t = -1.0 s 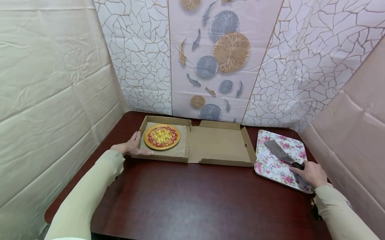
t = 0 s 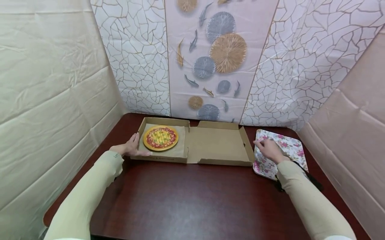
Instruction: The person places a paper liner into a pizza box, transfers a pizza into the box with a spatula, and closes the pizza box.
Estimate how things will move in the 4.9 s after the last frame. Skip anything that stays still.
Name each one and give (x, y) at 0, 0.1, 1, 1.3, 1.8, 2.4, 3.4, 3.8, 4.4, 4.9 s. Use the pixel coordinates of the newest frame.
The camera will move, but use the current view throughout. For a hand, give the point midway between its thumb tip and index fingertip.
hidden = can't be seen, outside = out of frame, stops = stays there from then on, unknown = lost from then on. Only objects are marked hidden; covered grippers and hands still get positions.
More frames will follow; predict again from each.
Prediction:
cardboard pizza box: (189, 143) (189, 143) (190, 141) (192, 139) (195, 139) (201, 140) (203, 140) (202, 141) (202, 138) (200, 136)
left hand: (149, 142) (149, 142) (148, 141) (148, 142) (153, 148) (163, 164) (160, 138) (160, 140) (163, 145) (166, 150)
right hand: (262, 147) (257, 148) (256, 137) (255, 129) (255, 119) (253, 107) (250, 104) (248, 101) (239, 94) (230, 89)

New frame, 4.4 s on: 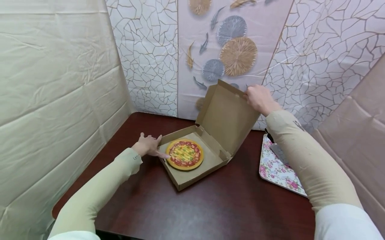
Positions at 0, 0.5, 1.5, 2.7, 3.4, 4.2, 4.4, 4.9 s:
cardboard pizza box: (209, 140) (207, 138) (206, 134) (209, 135) (209, 136) (207, 134) (208, 132) (209, 132)
left hand: (170, 145) (172, 150) (184, 158) (189, 92) (193, 91) (192, 92) (193, 91) (195, 93)
right hand: (249, 97) (239, 92) (227, 91) (231, 96) (254, 93) (244, 97) (246, 94) (246, 97)

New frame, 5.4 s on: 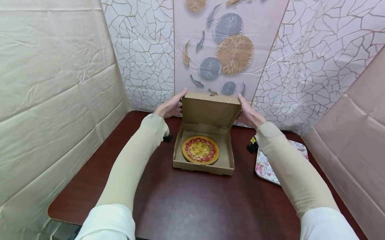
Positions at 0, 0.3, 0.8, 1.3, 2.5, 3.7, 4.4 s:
cardboard pizza box: (206, 133) (205, 134) (206, 136) (207, 136) (207, 142) stops
left hand: (191, 96) (189, 96) (193, 101) (194, 101) (193, 117) (192, 134) (192, 140)
right hand: (240, 99) (239, 102) (239, 106) (239, 106) (238, 120) (237, 135) (236, 141)

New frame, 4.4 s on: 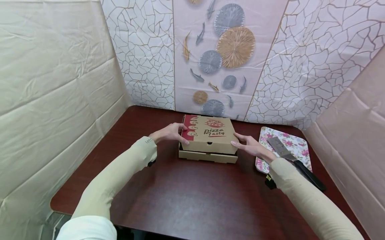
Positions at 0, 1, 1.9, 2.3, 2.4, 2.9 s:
left hand: (192, 136) (193, 137) (204, 119) (207, 126) (207, 127) unknown
right hand: (236, 136) (236, 139) (225, 122) (222, 126) (221, 127) unknown

